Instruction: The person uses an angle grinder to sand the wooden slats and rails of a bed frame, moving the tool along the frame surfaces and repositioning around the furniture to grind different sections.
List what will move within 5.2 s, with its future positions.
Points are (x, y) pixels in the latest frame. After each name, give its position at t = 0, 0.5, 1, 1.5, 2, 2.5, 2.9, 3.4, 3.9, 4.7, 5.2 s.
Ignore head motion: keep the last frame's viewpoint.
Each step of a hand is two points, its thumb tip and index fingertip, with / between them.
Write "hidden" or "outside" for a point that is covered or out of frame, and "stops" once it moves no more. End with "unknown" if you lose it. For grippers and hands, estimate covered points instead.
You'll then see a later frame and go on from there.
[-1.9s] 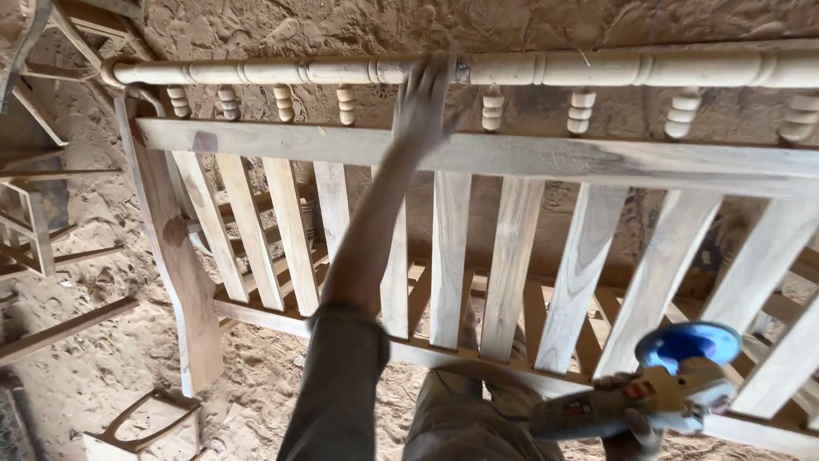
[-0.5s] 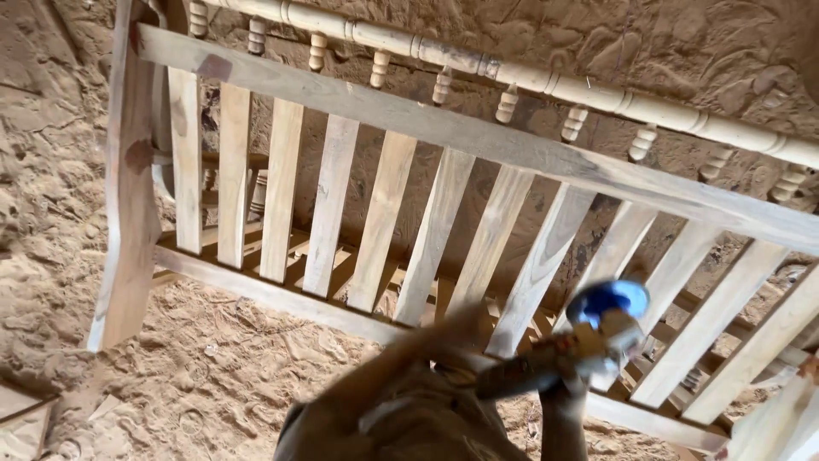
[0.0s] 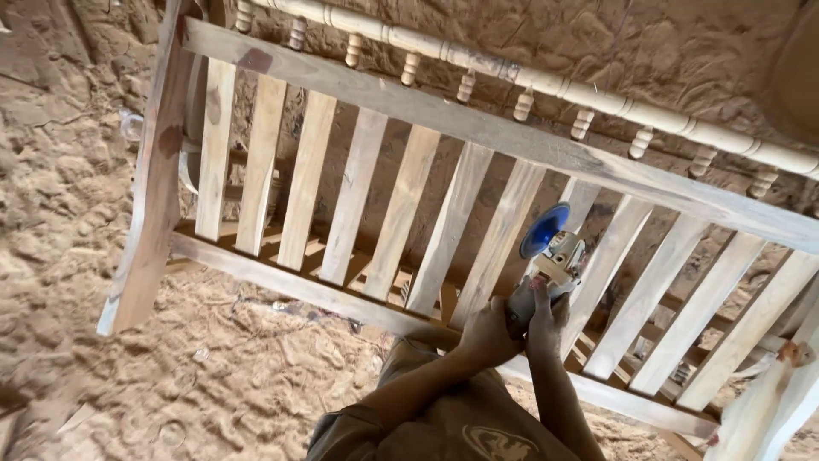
angle grinder with blue sanding disc: (548, 273) (565, 275) (559, 192) (549, 127) (549, 122) (549, 115) (546, 113) (544, 111) (551, 113) (549, 115) (568, 181)
left hand: (528, 337)/(503, 308) (536, 321)/(520, 295) (546, 267)/(535, 229) (553, 195)/(551, 168) (559, 186)/(558, 161) (562, 180)/(561, 156) (558, 178)/(560, 159) (556, 175)/(561, 157) (554, 183)/(555, 158) (554, 186)/(556, 161) (550, 250)/(546, 223)
right hand: (541, 283)/(549, 275) (572, 276)/(580, 285) (538, 202)/(543, 182) (531, 137)/(536, 125) (530, 130)/(536, 119) (531, 123)/(537, 110) (525, 119)/(533, 109) (530, 117)/(535, 110) (538, 119)/(540, 113) (533, 119)/(538, 113) (549, 187)/(556, 173)

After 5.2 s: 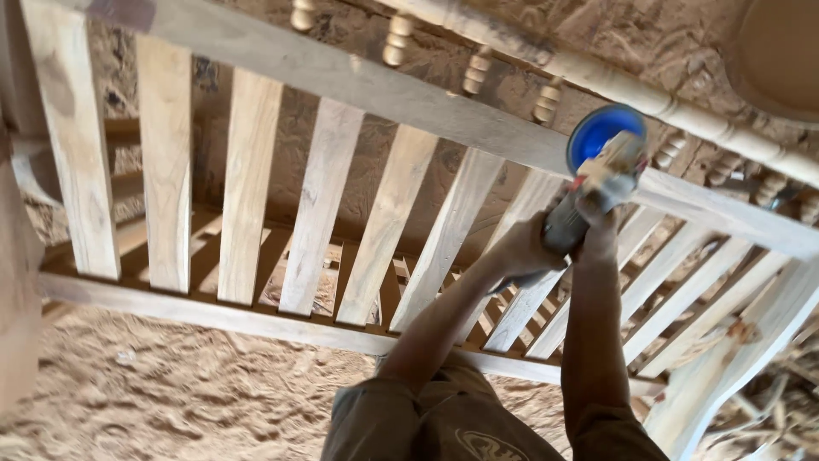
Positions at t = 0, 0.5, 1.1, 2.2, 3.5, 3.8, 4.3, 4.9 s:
angle grinder with blue sanding disc: (591, 188) (619, 208) (666, 153) (665, 138) (671, 134) (672, 132) (689, 166) (567, 325)
left hand: (563, 268)/(550, 225) (596, 279)/(582, 240) (655, 232)/(637, 201) (665, 215)/(651, 195) (682, 209)/(667, 192) (681, 212)/(670, 185) (668, 247)/(645, 224) (532, 375)/(520, 348)
right hand: (578, 204)/(578, 179) (607, 210)/(608, 194) (654, 153)/(652, 145) (653, 131)/(655, 130) (665, 125)/(663, 124) (666, 124)/(671, 133) (694, 160)/(673, 158) (549, 330)/(550, 321)

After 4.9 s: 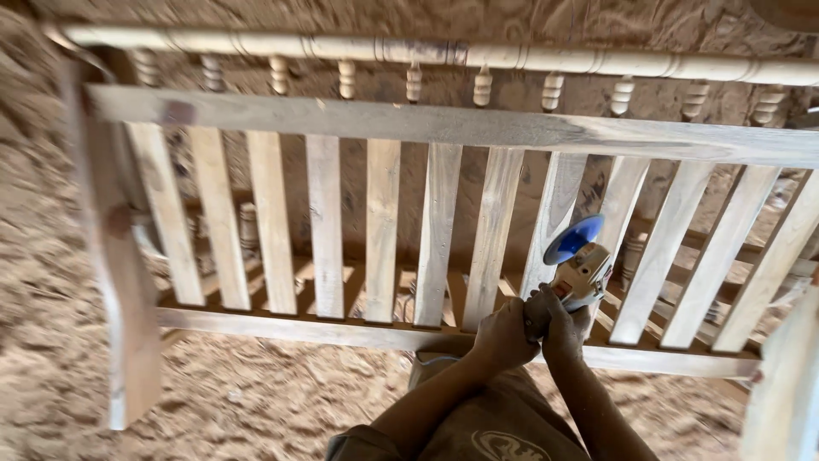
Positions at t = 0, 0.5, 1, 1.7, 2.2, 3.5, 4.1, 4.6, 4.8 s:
angle grinder with blue sanding disc: (567, 284) (580, 320) (566, 424) (557, 443) outside (555, 449) outside outside outside
left hand: (538, 337)/(523, 314) (532, 369)/(523, 337) (502, 450)/(505, 425) outside/(501, 442) outside outside/(495, 438) outside outside outside/(558, 460)
right hand: (551, 293)/(555, 285) (566, 323)/(558, 304) (554, 411)/(547, 402) (549, 457)/(542, 418) outside/(609, 442) (551, 433)/(545, 416) outside/(554, 447) outside/(615, 442) outside/(620, 442)

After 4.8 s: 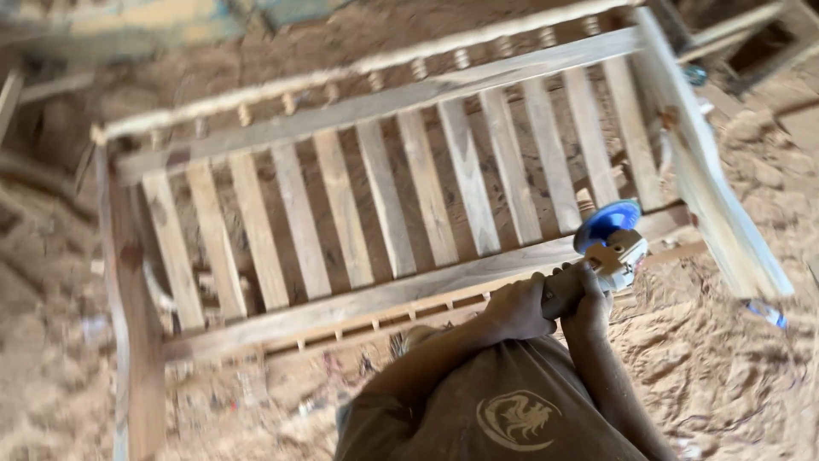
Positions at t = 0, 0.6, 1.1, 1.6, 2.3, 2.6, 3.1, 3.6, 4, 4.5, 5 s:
angle grinder with blue sanding disc: (591, 269) (521, 264) (519, 247) (529, 267) (538, 300) (539, 299) (520, 301) (551, 283) (512, 261) (466, 267) (427, 297)
left hand: (550, 327)/(538, 290) (493, 328)/(477, 292) (495, 314)/(478, 275) (505, 324)/(492, 286) (498, 355)/(491, 318) (498, 353)/(491, 318) (492, 358)/(486, 315) (527, 340)/(513, 307) (504, 323)/(487, 295) (454, 328)/(438, 295) (428, 354)/(411, 323)
right hand: (585, 267)/(582, 261) (516, 256)/(508, 257) (516, 235)/(505, 237) (526, 259)/(515, 261) (531, 297)/(531, 289) (529, 298)/(530, 292) (512, 302)/(515, 296) (548, 278)/(537, 274) (503, 258)/(492, 253) (457, 259)/(451, 266) (408, 299)/(406, 305)

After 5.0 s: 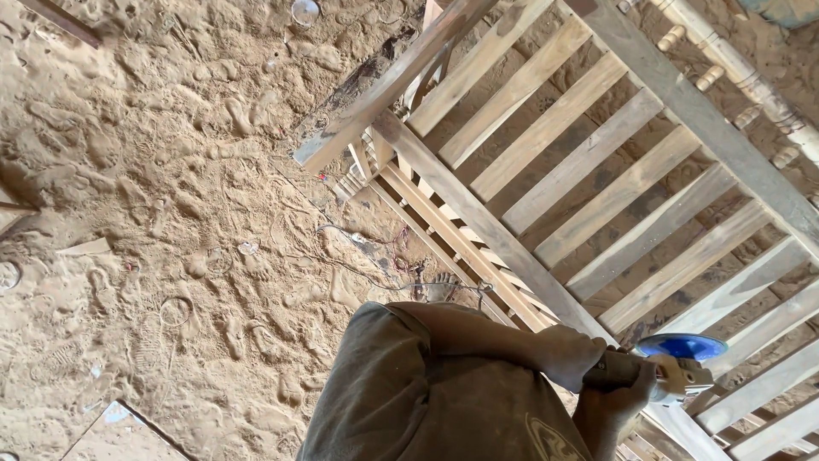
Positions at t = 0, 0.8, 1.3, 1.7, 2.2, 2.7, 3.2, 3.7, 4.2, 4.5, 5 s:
angle grinder with blue sanding disc: (650, 373) (640, 336) (629, 321) (599, 295) (548, 247) (499, 215) (481, 192) (462, 145) (477, 50) (488, 41) (494, 33)
left hand: (581, 389)/(588, 352) (578, 364)/(582, 328) (577, 357)/(573, 321) (562, 347)/(542, 312) (511, 290)/(500, 262) (453, 258)/(452, 229) (435, 239)/(430, 207) (436, 175)/(424, 152) (454, 84)/(441, 65) (469, 78)/(454, 57) (477, 74)/(461, 54)
right hand: (648, 362)/(623, 352) (640, 327)/(621, 318) (631, 310)/(608, 303) (599, 293)/(577, 281) (559, 248)/(533, 241) (509, 218)/(486, 214) (484, 195)/(474, 197) (465, 147)/(459, 153) (472, 50)/(465, 49) (480, 39)/(472, 43) (488, 28)/(481, 27)

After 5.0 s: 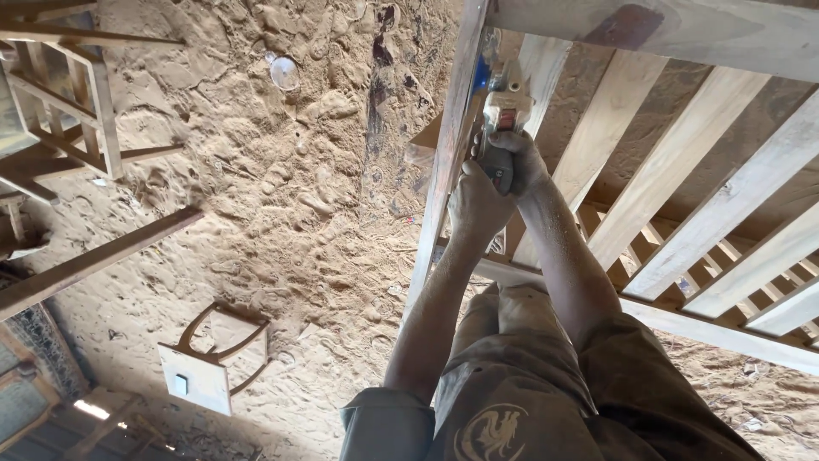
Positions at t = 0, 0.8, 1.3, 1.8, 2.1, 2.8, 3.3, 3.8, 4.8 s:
angle grinder with blue sanding disc: (503, 122) (494, 175) (480, 210) (467, 228) (484, 169) (474, 226) (486, 185) (481, 205) (473, 230)
left hand: (511, 194)/(477, 172) (503, 237)/(472, 212) (489, 268)/(458, 243) (475, 277)/(446, 267) (493, 227)/(470, 213) (487, 285)/(458, 268) (505, 239)/(472, 218) (505, 257)/(477, 244) (495, 291)/(455, 266)
right hand: (494, 137)/(482, 127) (489, 185)/(478, 176) (477, 217)/(463, 214) (462, 239)/(455, 232) (480, 184)/(469, 181) (470, 234)/(461, 230) (481, 195)/(469, 185) (476, 205)/(478, 207) (468, 233)/(461, 228)

